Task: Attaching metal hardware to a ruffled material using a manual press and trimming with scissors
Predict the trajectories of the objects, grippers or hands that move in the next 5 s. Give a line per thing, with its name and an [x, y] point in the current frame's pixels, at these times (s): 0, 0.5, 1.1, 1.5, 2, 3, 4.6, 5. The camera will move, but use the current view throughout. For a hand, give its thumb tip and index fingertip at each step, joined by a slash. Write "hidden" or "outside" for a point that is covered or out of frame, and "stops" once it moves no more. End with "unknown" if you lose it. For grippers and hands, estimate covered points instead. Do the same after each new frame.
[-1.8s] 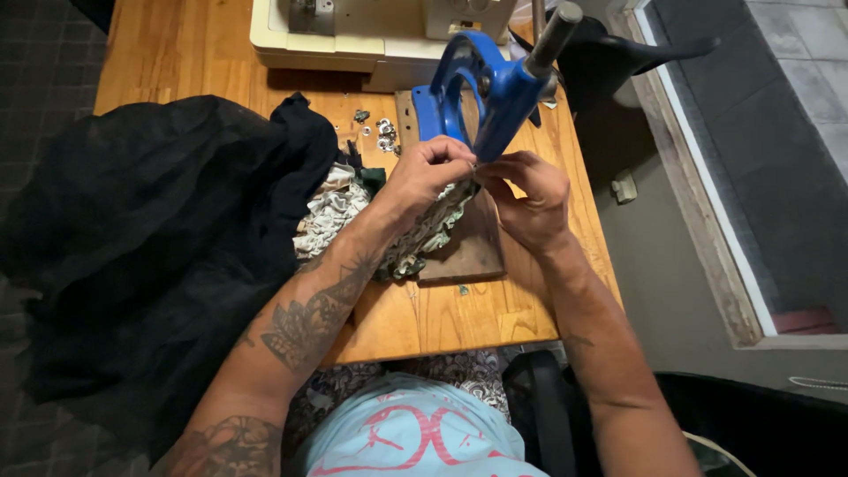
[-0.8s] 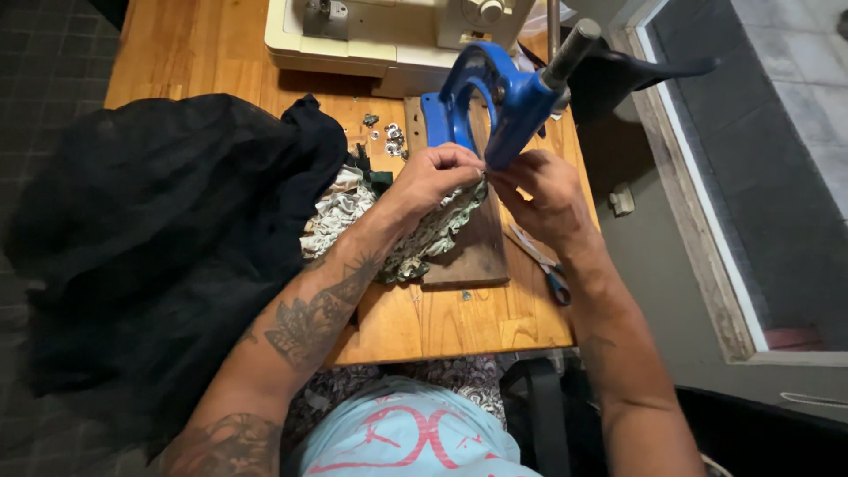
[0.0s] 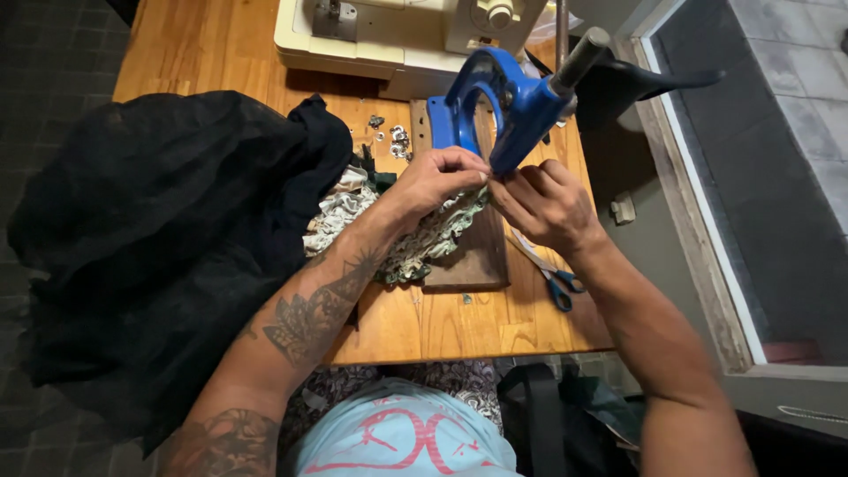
metal press lever with blue grip: [562, 30] [562, 30] [562, 30] [562, 30] [562, 30] hidden hidden [669, 87]
left hand: [487, 182]/[488, 178] [486, 181]/[485, 180] [488, 182]/[486, 181] [486, 183]/[483, 184] [488, 188]/[494, 162] [489, 187]/[493, 161] [484, 184]/[487, 180] [484, 185]/[487, 180]

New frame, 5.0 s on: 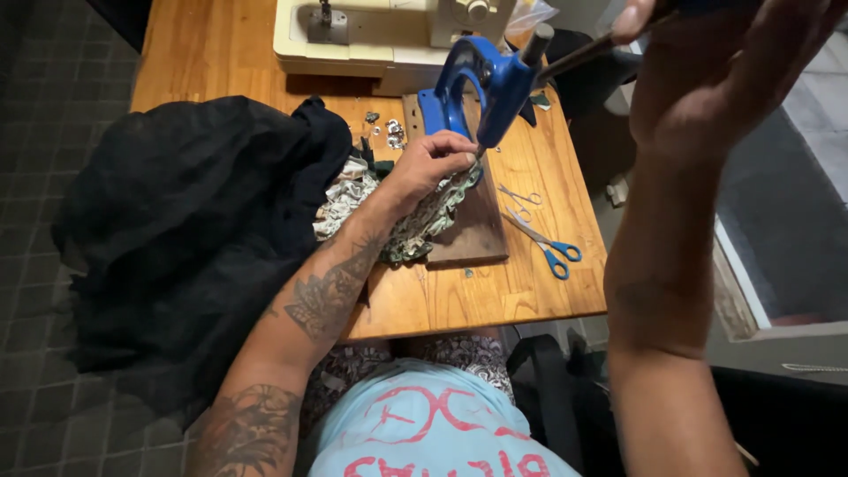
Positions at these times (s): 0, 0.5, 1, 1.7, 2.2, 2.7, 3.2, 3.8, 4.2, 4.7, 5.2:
green and white ruffled fabric: [432, 217] [432, 214] [442, 209] [456, 189] [451, 189] [461, 190] [459, 191] [457, 185] [432, 176] [427, 216] [411, 233]
metal press lever with blue grip: [616, 40] [637, 48] [675, 71] [688, 104] [667, 98] outside outside outside outside hidden hidden
left hand: [473, 159]/[476, 155] [461, 155]/[473, 134] [467, 168]/[463, 166] [486, 187]/[472, 172] [479, 187]/[470, 173] [480, 193]/[470, 172] [478, 194]/[469, 171] [467, 185]/[467, 175] [448, 168]/[449, 164] [452, 218]/[451, 209] [453, 289]/[456, 290]
right hand: [775, 1]/outside [816, 41]/[686, 45] [805, 80]/[743, 55] [750, 160]/[674, 126] [756, 158]/[675, 111] outside outside [561, 83]/[554, 66] [522, 151]/[516, 136] [493, 216]/[477, 207] [463, 279]/[455, 264]

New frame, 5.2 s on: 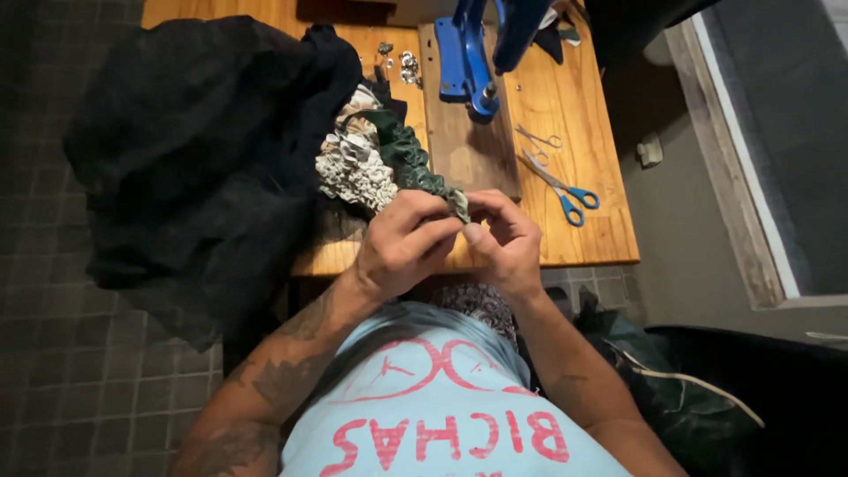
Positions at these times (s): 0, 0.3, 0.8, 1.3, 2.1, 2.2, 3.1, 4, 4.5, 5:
green and white ruffled fabric: [416, 166] [434, 173] [442, 217] [419, 202] [418, 199] [417, 201] [422, 208] stops
left hand: [456, 224]/[460, 225] [467, 231]/[468, 217] [469, 200]/[474, 185] [460, 167]/[460, 173] [468, 155]/[456, 167] [466, 160]/[457, 169] [487, 176]/[468, 176] [484, 172]/[473, 177] [487, 167]/[472, 177] [486, 162]/[470, 174]
right hand: [469, 217]/[462, 203] [493, 210]/[486, 205] [505, 209]/[499, 209] [497, 208]/[490, 213] [496, 215]/[501, 223] [499, 216]/[505, 226] [495, 211]/[500, 202] [495, 204]/[503, 199] [500, 202]/[507, 199] [508, 199]/[503, 192]

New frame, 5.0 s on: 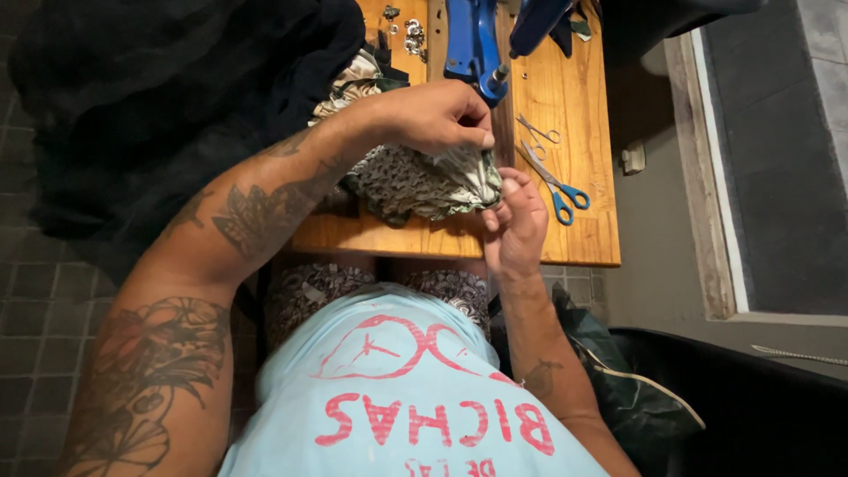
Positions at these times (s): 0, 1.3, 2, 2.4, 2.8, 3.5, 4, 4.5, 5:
left hand: [491, 142]/[473, 153] [496, 146]/[478, 158] [492, 162]/[486, 162] [477, 157]/[480, 158] [478, 151]/[493, 162] [468, 154]/[479, 154] [472, 137]/[477, 156] [490, 169]/[490, 165] [469, 201]/[473, 176]
right hand: [507, 184]/[501, 177] [505, 185]/[498, 183] [491, 191]/[498, 189] [489, 192]/[496, 193] [494, 193]/[499, 187] [495, 193]/[501, 190] stops

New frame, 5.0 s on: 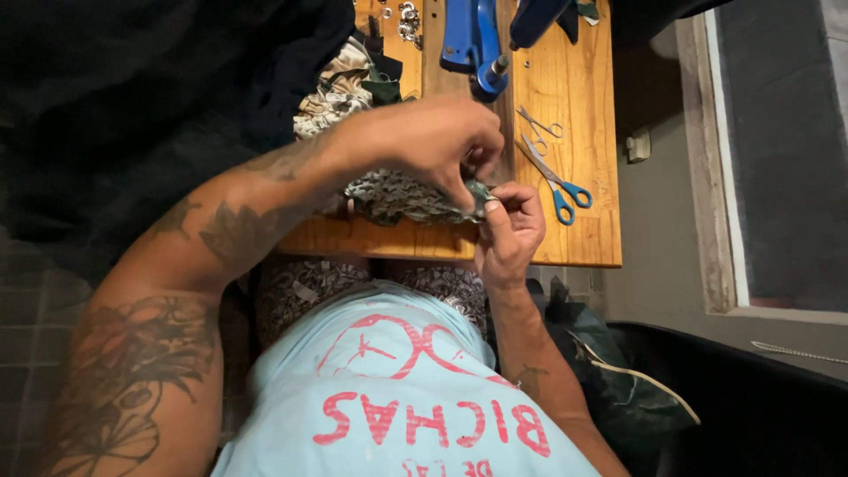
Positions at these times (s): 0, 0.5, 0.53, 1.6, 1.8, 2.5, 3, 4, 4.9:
left hand: [465, 205]/[470, 178] [480, 159]/[491, 156] [480, 158]/[494, 154] [477, 154]/[485, 163] [476, 152]/[480, 160] [479, 150]/[492, 151] [493, 171]/[508, 163] [464, 160]/[483, 161] [479, 156]/[487, 169]
right hand: [490, 201]/[498, 197] [494, 199]/[502, 193] [495, 198]/[503, 193] [494, 186]/[500, 183] [494, 187]/[501, 185] [482, 184]/[491, 177] [491, 183]/[501, 178] [489, 192]/[498, 181] [493, 189]/[497, 185]

